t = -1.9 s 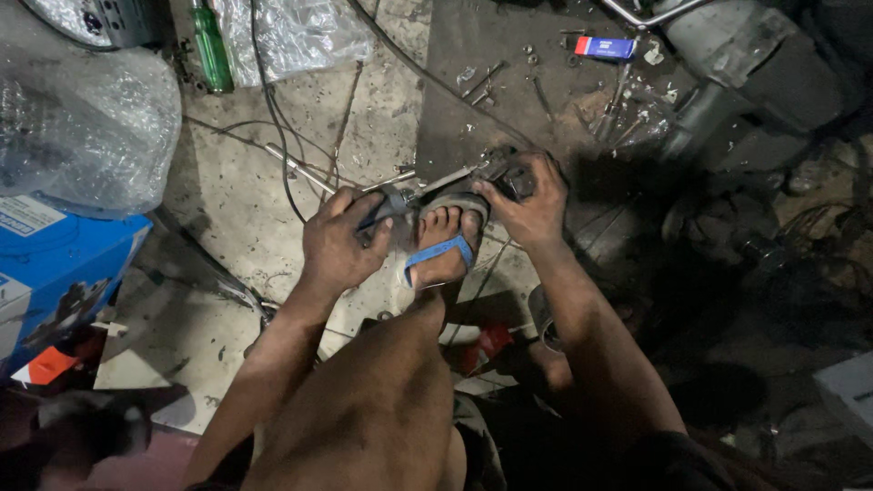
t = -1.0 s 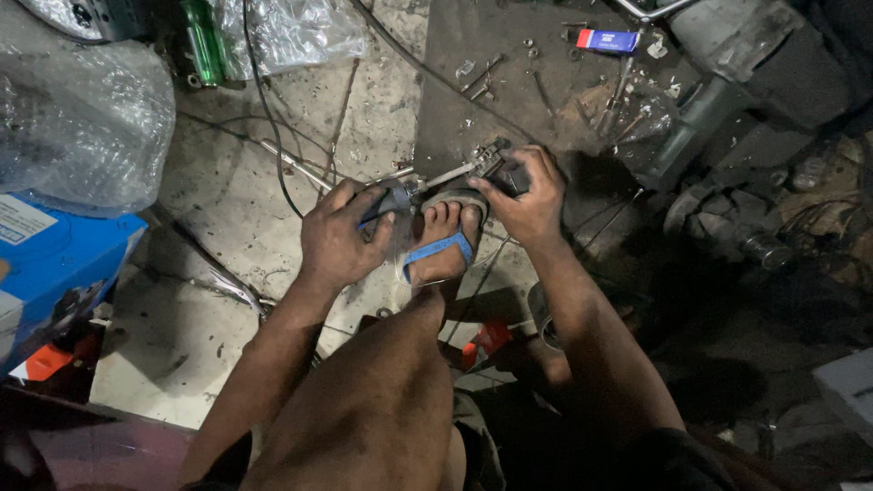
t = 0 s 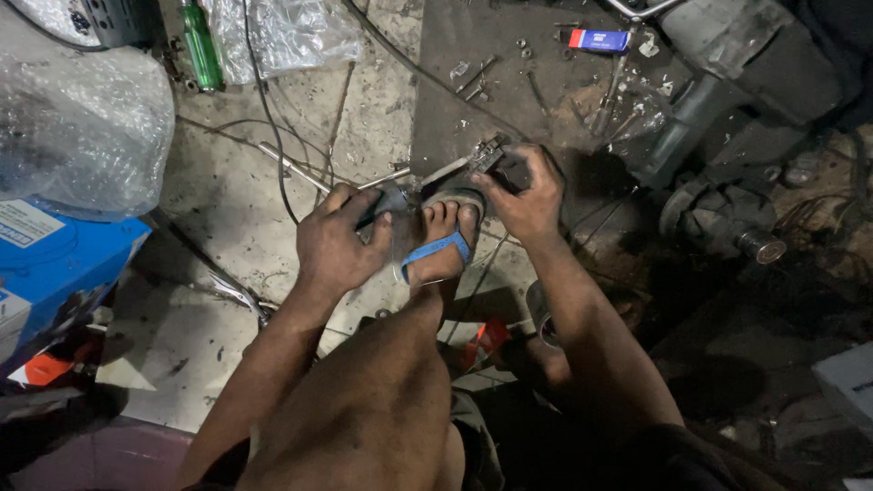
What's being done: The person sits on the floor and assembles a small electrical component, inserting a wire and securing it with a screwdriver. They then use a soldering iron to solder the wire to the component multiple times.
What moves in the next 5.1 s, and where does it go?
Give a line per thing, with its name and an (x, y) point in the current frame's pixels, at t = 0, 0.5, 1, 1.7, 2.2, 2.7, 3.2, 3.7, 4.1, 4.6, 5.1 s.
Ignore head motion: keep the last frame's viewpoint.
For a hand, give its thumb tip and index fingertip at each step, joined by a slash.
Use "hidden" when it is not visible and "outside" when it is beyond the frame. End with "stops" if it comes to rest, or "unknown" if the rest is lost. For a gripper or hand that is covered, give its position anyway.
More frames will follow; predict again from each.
soldering iron: (406, 191) (408, 193) (405, 198) (403, 195) (412, 197) (414, 201) (414, 202) (392, 180) (412, 183) (413, 181) (406, 179)
left hand: (390, 211)/(379, 186) (395, 213)/(383, 185) (390, 217)/(382, 196) (387, 216)/(377, 189) (398, 217)/(389, 190) (405, 227)/(390, 203) (405, 228)/(387, 199) (377, 210)/(369, 188) (396, 213)/(385, 186) (395, 210)/(385, 181) (388, 209)/(378, 183)
right hand: (462, 161)/(497, 131) (458, 160)/(492, 128) (460, 160)/(493, 129) (464, 161)/(487, 122) (469, 164)/(488, 128) (462, 164)/(484, 126) (462, 168)/(489, 127) (467, 171)/(489, 128) (532, 149)/(559, 138) (480, 173)/(508, 161) (473, 174)/(490, 167)

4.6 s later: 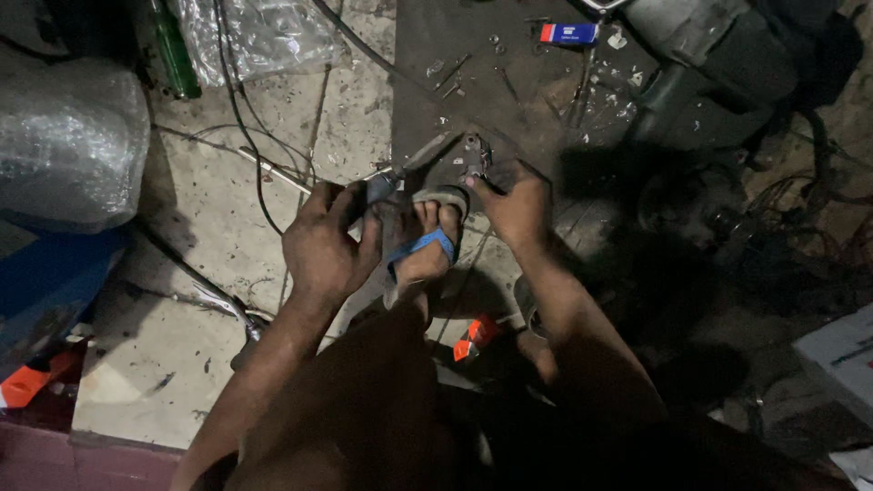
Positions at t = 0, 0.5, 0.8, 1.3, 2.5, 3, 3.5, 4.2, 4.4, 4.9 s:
soldering iron: (391, 179) (385, 177) (382, 179) (388, 190) (394, 199) stops
left hand: (375, 208)/(363, 180) (368, 209)/(357, 183) (368, 207)/(355, 179) (373, 215)/(359, 189) (379, 219)/(368, 192) (379, 223)/(370, 196) (378, 223)/(369, 197) stops
right hand: (459, 169)/(486, 157) (452, 170)/(468, 163) (443, 170)/(483, 128) (442, 172)/(467, 128) (473, 176)/(490, 150) (489, 191)/(496, 170) (486, 187)/(486, 176) (478, 188)/(479, 176) (477, 188)/(478, 176) (480, 177)/(480, 164)

